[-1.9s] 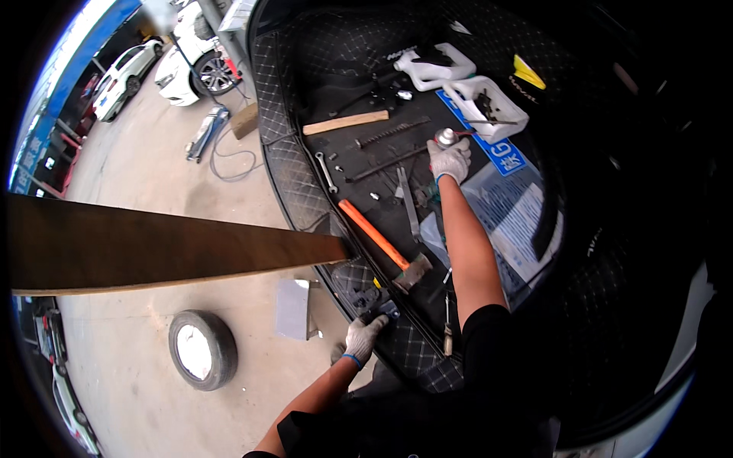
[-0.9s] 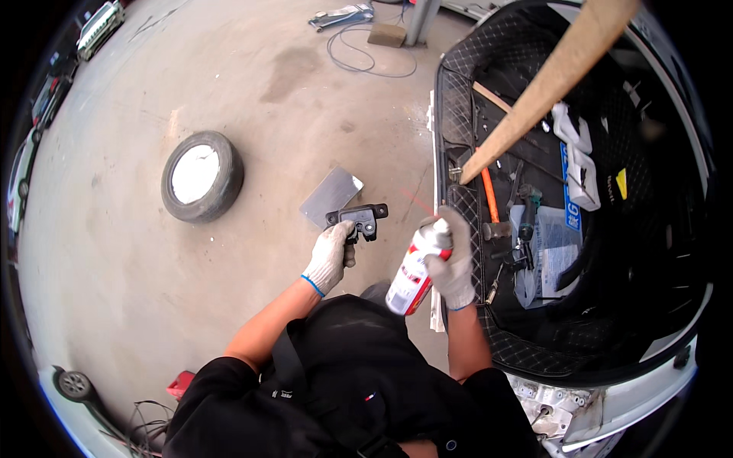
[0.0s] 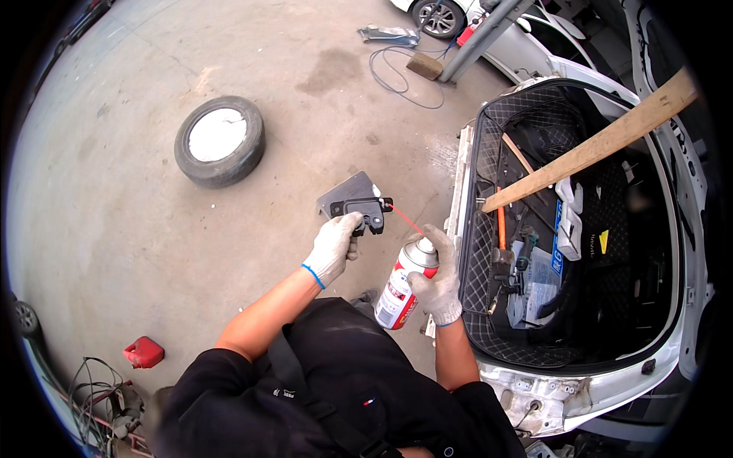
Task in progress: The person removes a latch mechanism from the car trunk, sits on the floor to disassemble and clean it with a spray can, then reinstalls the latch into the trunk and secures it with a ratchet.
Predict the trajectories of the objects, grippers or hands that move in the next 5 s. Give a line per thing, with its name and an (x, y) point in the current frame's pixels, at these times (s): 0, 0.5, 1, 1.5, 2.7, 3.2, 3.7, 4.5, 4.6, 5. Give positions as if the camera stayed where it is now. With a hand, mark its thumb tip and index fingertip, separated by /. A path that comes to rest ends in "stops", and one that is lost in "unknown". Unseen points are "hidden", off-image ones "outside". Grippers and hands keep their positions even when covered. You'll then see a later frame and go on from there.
black metal trunk latch: (363, 213) (372, 223) (364, 223) (328, 222) (400, 212) (433, 140) (472, 45) hidden hidden hidden
red and white spray can: (407, 284) (374, 296) (392, 299) (455, 280) (529, 230) stops
left hand: (358, 216)/(357, 230) (375, 232)/(371, 246) (361, 227)/(359, 238) (322, 226)/(320, 236) (388, 217)/(387, 224) (414, 129)/(421, 147) (460, 30)/(444, 44) (277, 91)/(271, 104) (264, 94)/(260, 105) (249, 112)/(247, 121)
right hand: (412, 273)/(423, 230) (386, 280)/(386, 235) (417, 288)/(423, 238) (450, 272)/(486, 264) (514, 238)/(527, 239) (433, 151)/(433, 140) (474, 52)/(495, 54) unknown

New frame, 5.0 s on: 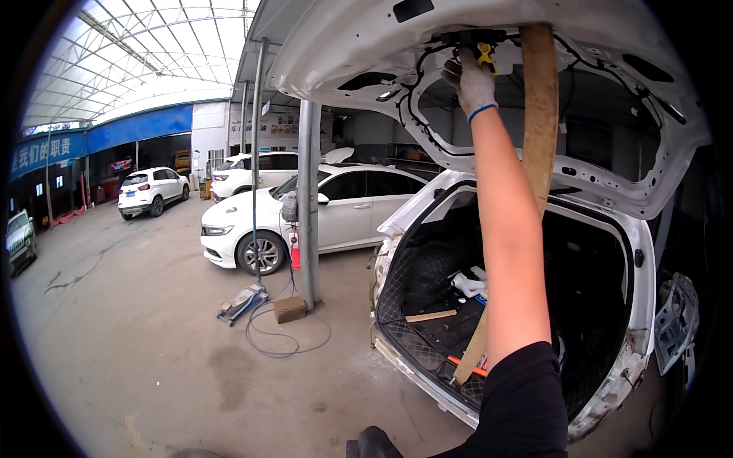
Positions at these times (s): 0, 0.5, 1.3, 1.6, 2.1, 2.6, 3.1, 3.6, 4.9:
black metal trunk latch: (476, 47) (469, 42) (425, 0) (427, 0) (442, 48) (425, 38) (426, 41) (422, 42) (439, 38)
left hand: outside outside (246, 446)/outside (271, 329)/(277, 345) (409, 36)/(447, 79) (409, 24)/(438, 56) (410, 28)/(437, 55) (412, 36)/(435, 57) (424, 43)/(446, 57)
right hand: (461, 50)/(461, 52) (457, 44)/(457, 50) (439, 28)/(436, 17) (450, 30)/(441, 17) (448, 58)/(447, 50) (449, 115)/(451, 109) (464, 124)/(467, 117) (468, 130)/(472, 123) (473, 125)/(478, 117)

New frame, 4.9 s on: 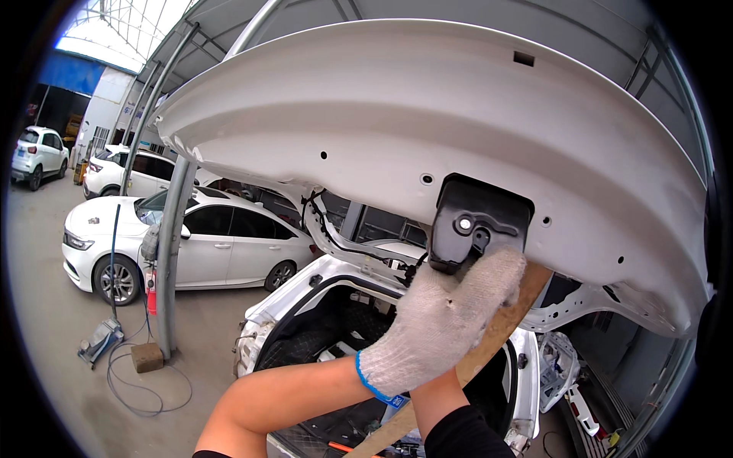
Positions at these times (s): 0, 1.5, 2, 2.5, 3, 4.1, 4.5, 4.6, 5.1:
black metal trunk latch: (481, 223) (468, 231) (466, 218) stops
left hand: (492, 264)/(500, 292) (465, 304)/(469, 325) (259, 374)/(265, 377) (258, 425)/(263, 423) outside outside outside outside outside
right hand: (426, 289)/(432, 277) (427, 267)/(435, 256) (214, 420)/(214, 409) outside outside outside outside outside outside

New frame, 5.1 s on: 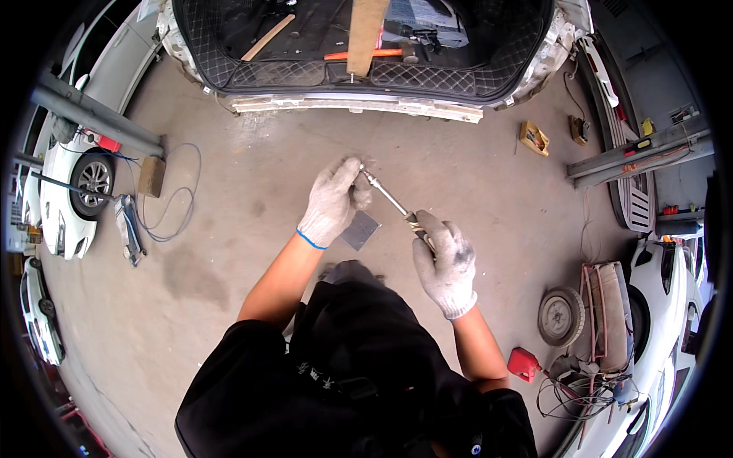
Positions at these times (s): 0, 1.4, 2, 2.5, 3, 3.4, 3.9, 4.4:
socket driver with black and yellowish handle: (408, 215) (208, 265) (323, 250) hidden hidden hidden hidden hidden
left hand: (353, 159)/(369, 163) (214, 195)/(224, 201) (336, 121)/(350, 141) unknown
right hand: (422, 244)/(422, 217) (234, 268)/(244, 254) (344, 261)/(368, 235) unknown

